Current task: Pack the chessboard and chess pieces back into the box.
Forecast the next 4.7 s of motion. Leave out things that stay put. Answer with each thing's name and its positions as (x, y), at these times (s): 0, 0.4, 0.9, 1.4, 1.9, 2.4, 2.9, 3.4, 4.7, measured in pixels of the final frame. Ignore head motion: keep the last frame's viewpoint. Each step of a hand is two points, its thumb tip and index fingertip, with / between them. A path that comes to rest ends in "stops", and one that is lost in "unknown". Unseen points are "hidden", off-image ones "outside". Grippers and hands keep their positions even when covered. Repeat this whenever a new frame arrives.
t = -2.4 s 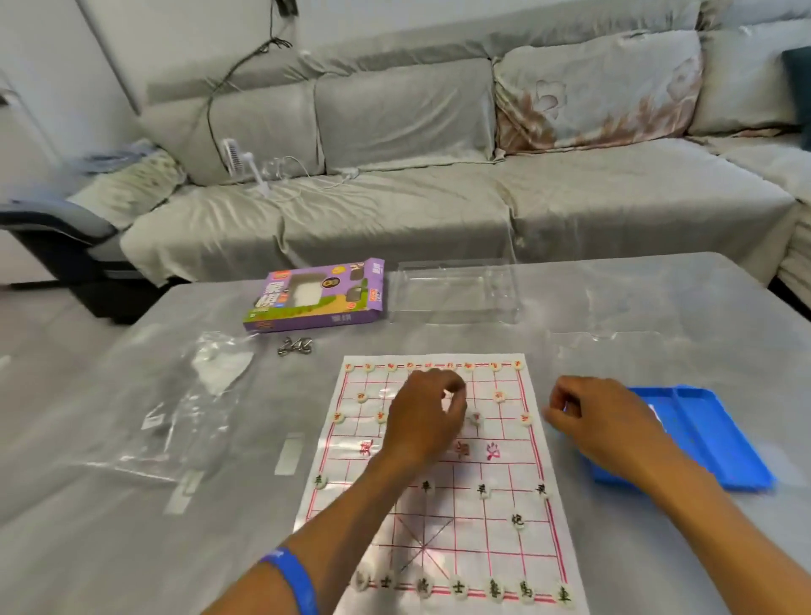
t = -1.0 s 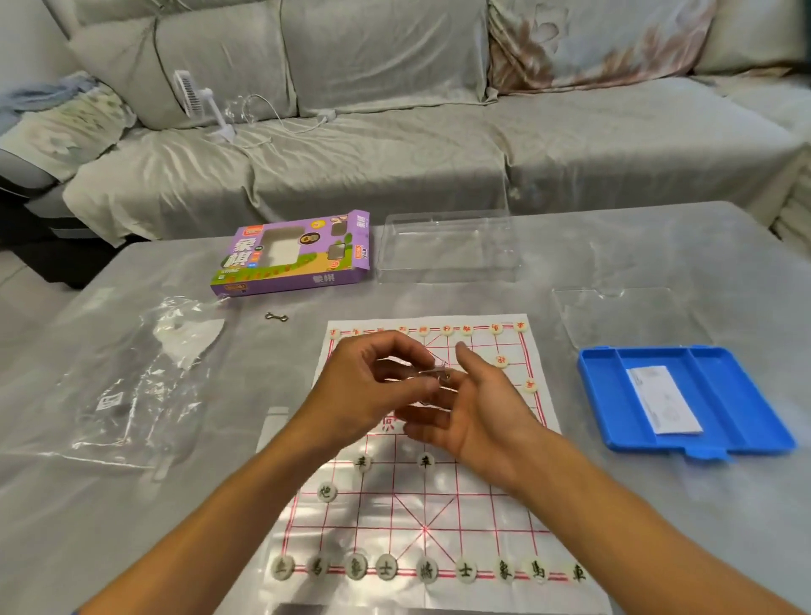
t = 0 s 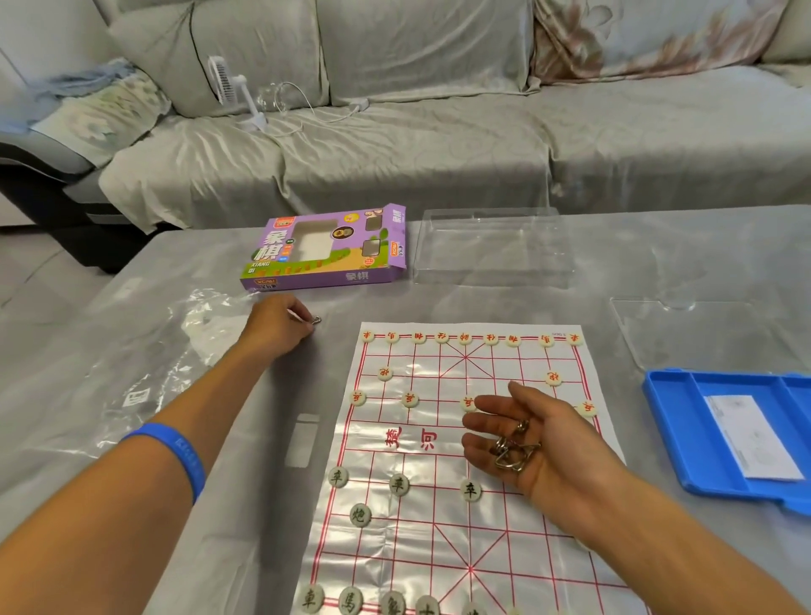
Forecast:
bunch of metal ring puzzles: (513, 451) (515, 452) (647, 444) outside outside outside outside outside outside
small metal ring puzzle: (313, 321) (319, 338) hidden hidden hidden hidden hidden hidden hidden
blue plastic case with clear lid: (748, 435) (748, 435) (748, 435) (748, 435) (748, 435) (748, 435) (753, 427) outside (743, 420)
left hand: (312, 327)/(311, 323) (320, 341)/(318, 338) (673, 434)/(683, 433) (756, 499)/(768, 492) (743, 507)/(760, 505) (655, 370)/(656, 352) (662, 352)/(655, 333) (742, 440)/(767, 423) (798, 461)/(764, 440)
right hand: (508, 388)/(473, 408) (512, 389)/(476, 408) (628, 381)/(592, 385) outside outside outside outside outside (775, 461)/outside

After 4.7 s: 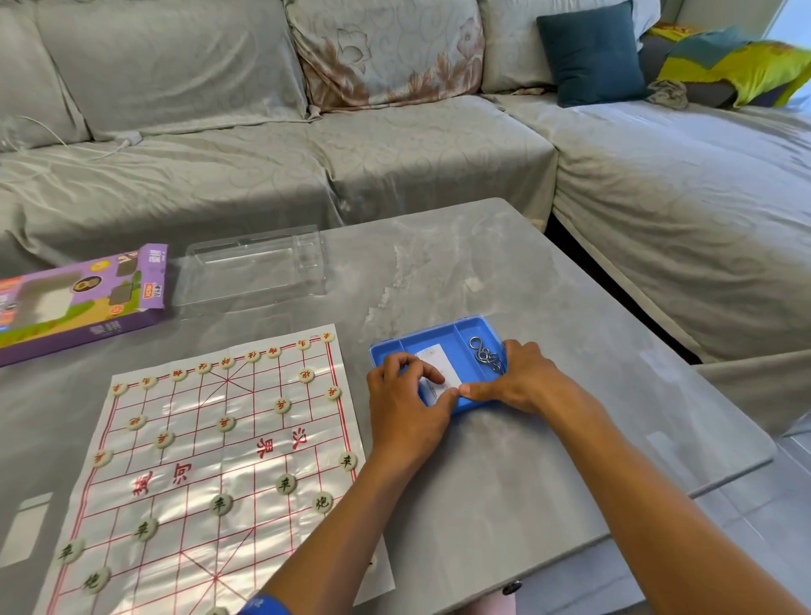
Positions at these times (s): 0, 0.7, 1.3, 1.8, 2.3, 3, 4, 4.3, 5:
bunch of metal ring puzzles: (485, 355) (485, 355) (485, 355) (462, 322) (443, 311) (452, 315) (456, 317) (460, 315) (553, 285)
blue plastic case with clear lid: (440, 366) (443, 365) (443, 366) (430, 350) (420, 346) (422, 346) (420, 344) (439, 352) (582, 326)
clear plastic tray insert: (251, 268) (251, 268) (251, 268) (251, 268) (273, 267) (324, 252) (348, 270) (350, 274) (423, 326)
left hand: (457, 385)/(438, 378) (458, 383)/(444, 378) (448, 383)/(440, 375) (297, 309)/(296, 290) (265, 293)/(265, 273) (304, 276)/(302, 259) (330, 304)/(326, 282) (334, 308)/(329, 286) (396, 354)/(402, 329)
right hand: (454, 390)/(500, 355) (467, 389)/(507, 363) (464, 386)/(510, 356) (426, 360)/(439, 339) (386, 345)/(413, 312) (470, 361)/(470, 325) (440, 367)/(449, 348) (461, 339)/(486, 349) (527, 343)/(589, 303)

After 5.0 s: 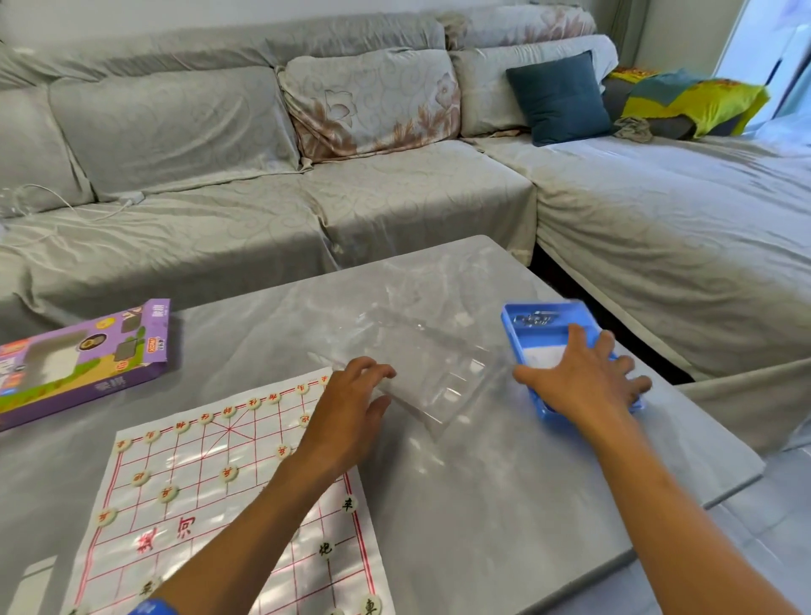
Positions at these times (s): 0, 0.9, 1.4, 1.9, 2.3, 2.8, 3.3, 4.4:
bunch of metal ring puzzles: (535, 318) (447, 336) (443, 345) (442, 346) (428, 343) (421, 339) (421, 339) (473, 359)
blue plastic case with clear lid: (566, 355) (471, 373) (471, 378) (475, 378) (463, 374) (456, 369) (456, 369) (496, 399)
clear plastic tray insert: (416, 364) (497, 407) (496, 409) (486, 401) (482, 395) (472, 390) (472, 390) (510, 435)
purple cardboard chess box: (70, 361) (70, 361) (70, 361) (70, 361) (70, 361) (64, 361) (154, 312) (412, 320)
left hand: (391, 393)/(396, 369) (431, 440)/(439, 390) (431, 447)/(438, 394) (440, 439)/(448, 392) (401, 415)/(398, 374) (173, 371)/(152, 347) (197, 357)/(198, 322) (405, 361)/(406, 354)
right hand: (515, 375)/(571, 333) (439, 397)/(467, 344) (450, 385)/(466, 343) (517, 392)/(540, 380) (489, 405)/(506, 387) (406, 397)/(420, 361) (406, 391)/(416, 353) (548, 378)/(555, 360)

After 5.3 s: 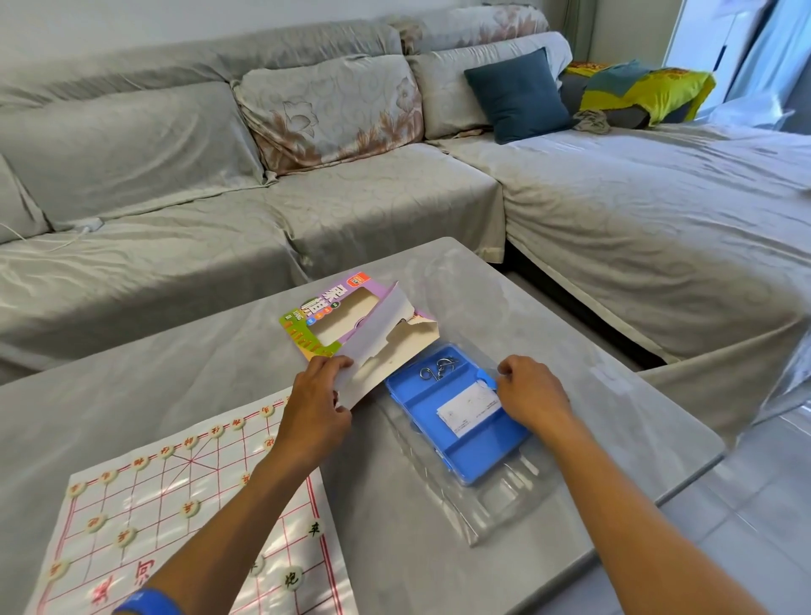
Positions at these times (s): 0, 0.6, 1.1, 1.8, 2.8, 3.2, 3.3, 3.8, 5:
bunch of metal ring puzzles: (437, 369) (438, 368) (434, 374) (430, 404) (426, 385) (412, 381) hidden hidden hidden
blue plastic case with clear lid: (459, 411) (455, 412) (459, 415) (464, 439) (451, 426) (434, 424) (439, 422) (407, 378) hidden
clear plastic tray insert: (473, 444) (479, 444) (476, 443) (486, 472) (475, 460) (458, 456) (457, 452) (468, 432) hidden
purple cardboard chess box: (356, 330) (356, 330) (352, 344) (353, 346) (354, 355) (352, 365) (373, 373) (407, 399) (389, 386)
left hand: (346, 405)/(352, 360) (347, 403)/(352, 357) (344, 414)/(351, 364) (345, 417)/(355, 364) (361, 427)/(373, 374) (367, 437)/(377, 393) (382, 449)/(400, 405) (415, 486)/(425, 438) (333, 415)/(332, 374)
right hand: (505, 374)/(500, 366) (444, 398)/(475, 368) (507, 468)/(528, 451) (520, 480)/(539, 471) (493, 469)/(511, 461) (475, 467)/(489, 463) (468, 465)/(484, 466) (450, 471)/(439, 425) (484, 371)/(471, 349)

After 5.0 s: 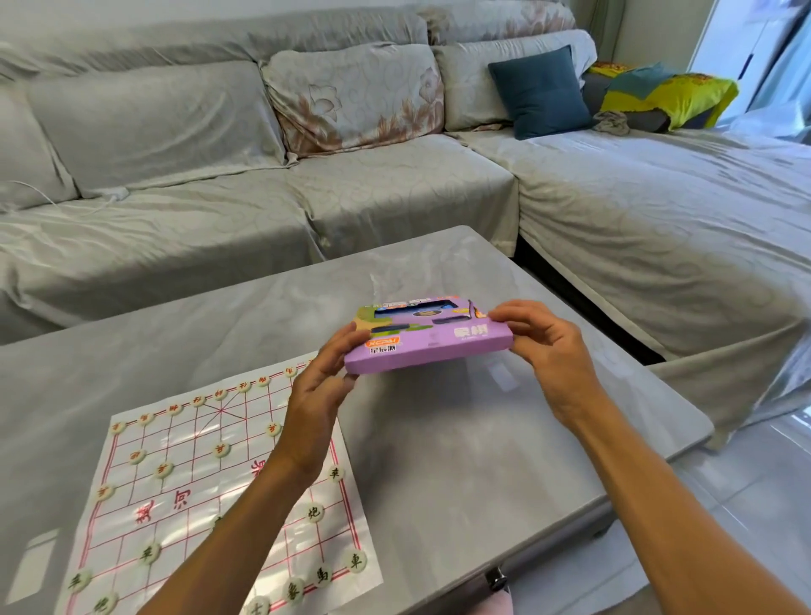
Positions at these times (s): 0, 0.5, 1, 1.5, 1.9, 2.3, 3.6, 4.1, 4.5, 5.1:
purple cardboard chess box: (424, 331) (420, 306) (416, 306) (407, 299) (405, 298) (400, 294) (398, 293) (389, 297) (455, 303) (452, 352)
left hand: (362, 367)/(363, 332) (360, 327)/(351, 291) (359, 308)/(355, 278) (342, 289)/(344, 261) (336, 286)/(326, 263) (331, 276)/(321, 257) (355, 283)/(346, 262) (345, 286)/(349, 256) (407, 337)/(411, 308) (409, 386)/(393, 352)
right hand: (498, 340)/(488, 319) (487, 308)/(489, 277) (492, 290)/(492, 262) (479, 265)/(473, 245) (476, 268)/(469, 244) (473, 266)/(468, 244) (470, 266)/(467, 241) (454, 262)/(451, 237) (486, 276)/(484, 289) (513, 341)/(515, 350)

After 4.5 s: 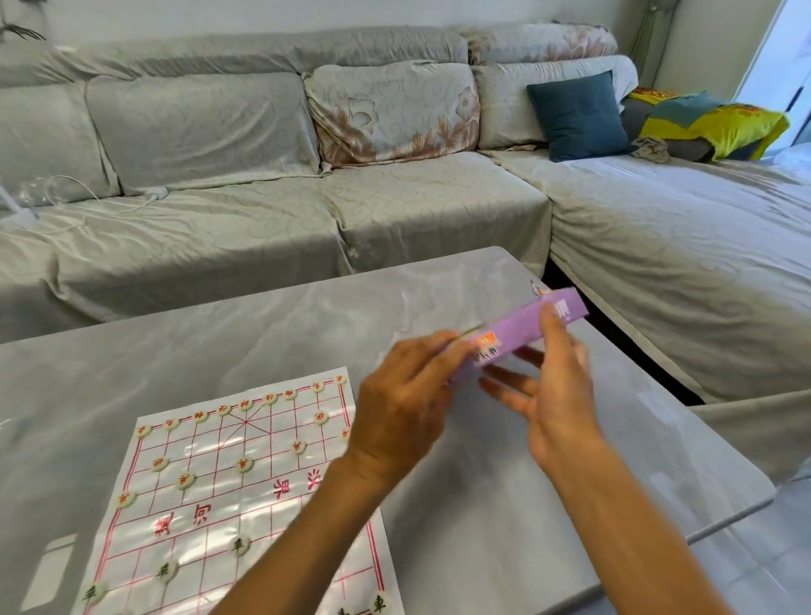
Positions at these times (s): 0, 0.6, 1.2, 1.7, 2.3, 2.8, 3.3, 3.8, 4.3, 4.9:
blue plastic case with clear lid: hidden (474, 368) (498, 371) (478, 314) (462, 263) (458, 266) (458, 266) hidden hidden hidden
purple cardboard chess box: (507, 336) (490, 382) (515, 377) (490, 320) (471, 268) (452, 275) (452, 275) (452, 275) hidden hidden
left hand: (453, 368)/(459, 338) (442, 415)/(426, 377) (457, 439)/(461, 402) (421, 399)/(407, 352) (416, 404)/(415, 334) (417, 401)/(410, 340) (265, 424)/(255, 373) outside outside outside
right hand: (540, 309)/(532, 321) (554, 375)/(554, 384) (450, 442)/(493, 395) (433, 364)/(475, 332) (430, 301)/(464, 278) (427, 335)/(444, 309) (404, 424)/(410, 407) outside outside outside

